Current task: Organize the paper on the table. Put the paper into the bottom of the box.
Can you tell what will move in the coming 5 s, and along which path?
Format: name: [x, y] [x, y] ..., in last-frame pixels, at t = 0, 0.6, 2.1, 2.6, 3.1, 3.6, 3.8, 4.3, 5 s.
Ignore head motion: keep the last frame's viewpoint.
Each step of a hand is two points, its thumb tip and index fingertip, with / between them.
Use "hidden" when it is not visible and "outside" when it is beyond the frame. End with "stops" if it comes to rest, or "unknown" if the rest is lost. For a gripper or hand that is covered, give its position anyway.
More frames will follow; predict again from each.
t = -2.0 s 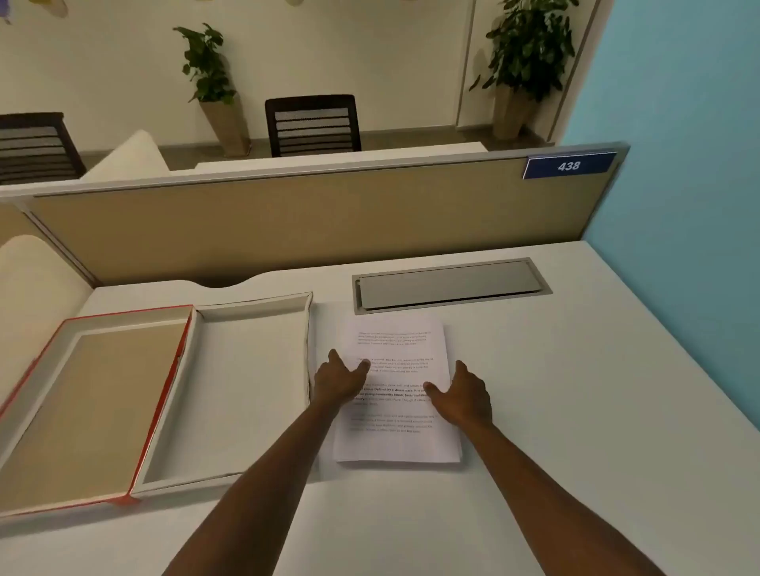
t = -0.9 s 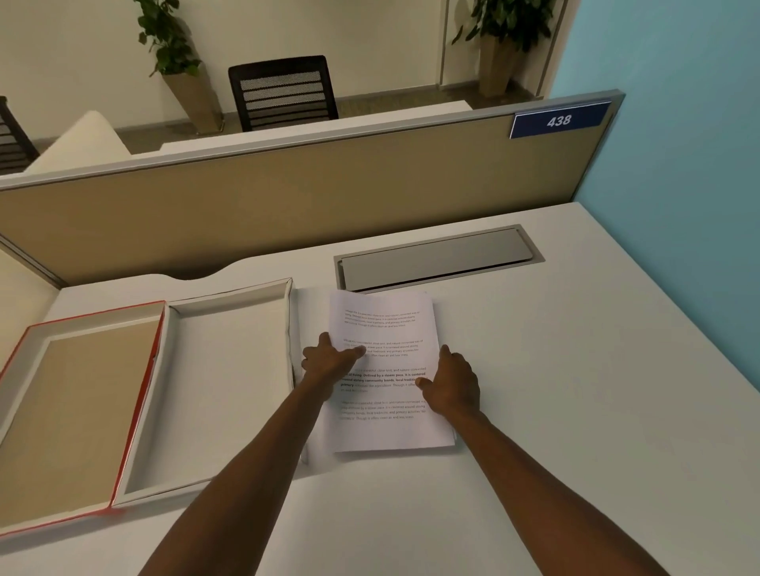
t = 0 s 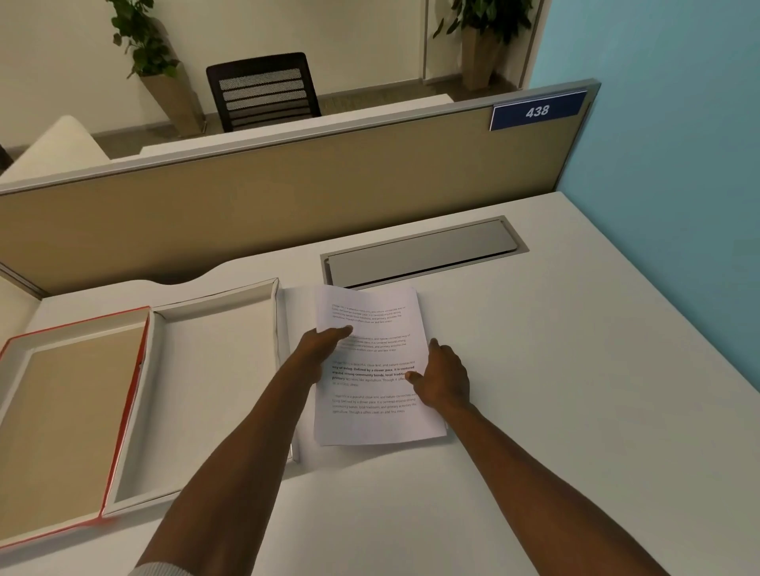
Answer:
stack of printed white paper: [375, 365] [380, 345] [313, 348] [184, 375] [178, 387] [184, 385] [183, 386] [167, 396] [167, 396]
left hand: [350, 329]/[342, 330] [346, 325]/[345, 314] [267, 338]/[257, 321] [154, 380]/[164, 368] [161, 388]/[167, 375] [181, 403]/[156, 367] [180, 400]/[167, 376] [163, 397]/[156, 375] outside
right hand: [404, 372]/[433, 341] [420, 309]/[420, 308] [369, 329]/[376, 311] [247, 341]/[261, 331] [241, 363]/[250, 360] [234, 381]/[259, 341] [232, 391]/[248, 344] [210, 402]/[230, 369] [92, 521]/[95, 476]

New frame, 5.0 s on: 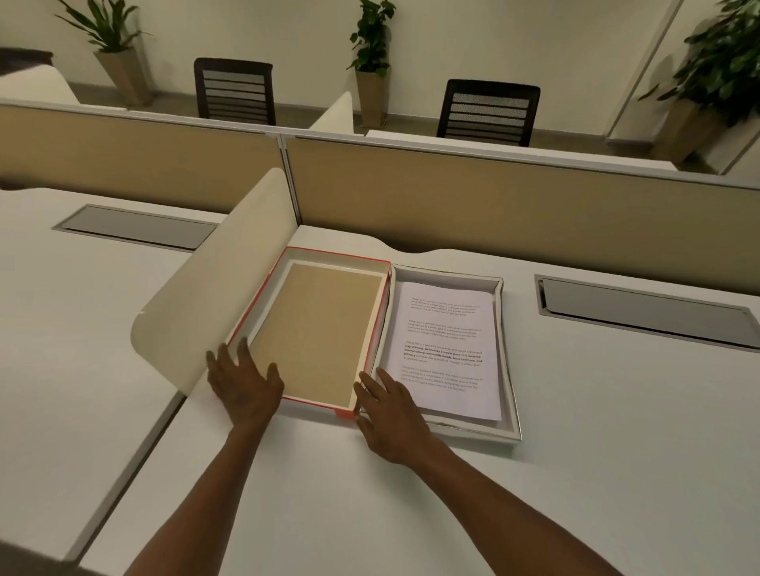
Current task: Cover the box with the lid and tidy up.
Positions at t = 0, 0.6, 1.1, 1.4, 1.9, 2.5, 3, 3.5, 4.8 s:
orange-edged box lid: [315, 327] [310, 322] [334, 295] [361, 288] [408, 307] [443, 336] [444, 340] [443, 344] [442, 348]
left hand: [273, 371]/[241, 347] [229, 352]/[216, 340] [302, 334]/[279, 300] [365, 341]/[324, 302] [351, 359]/[350, 369] [389, 375]/[370, 357] [395, 378]/[376, 354] [396, 385]/[373, 356] [402, 348]/[378, 327]
right hand: [357, 412]/[358, 379] [356, 411]/[362, 376] [365, 287]/[367, 289] [371, 273]/[366, 276] [466, 298]/[459, 297] [515, 359]/[509, 365] [512, 374]/[520, 372] [509, 394]/[518, 388] [489, 369]/[514, 356]

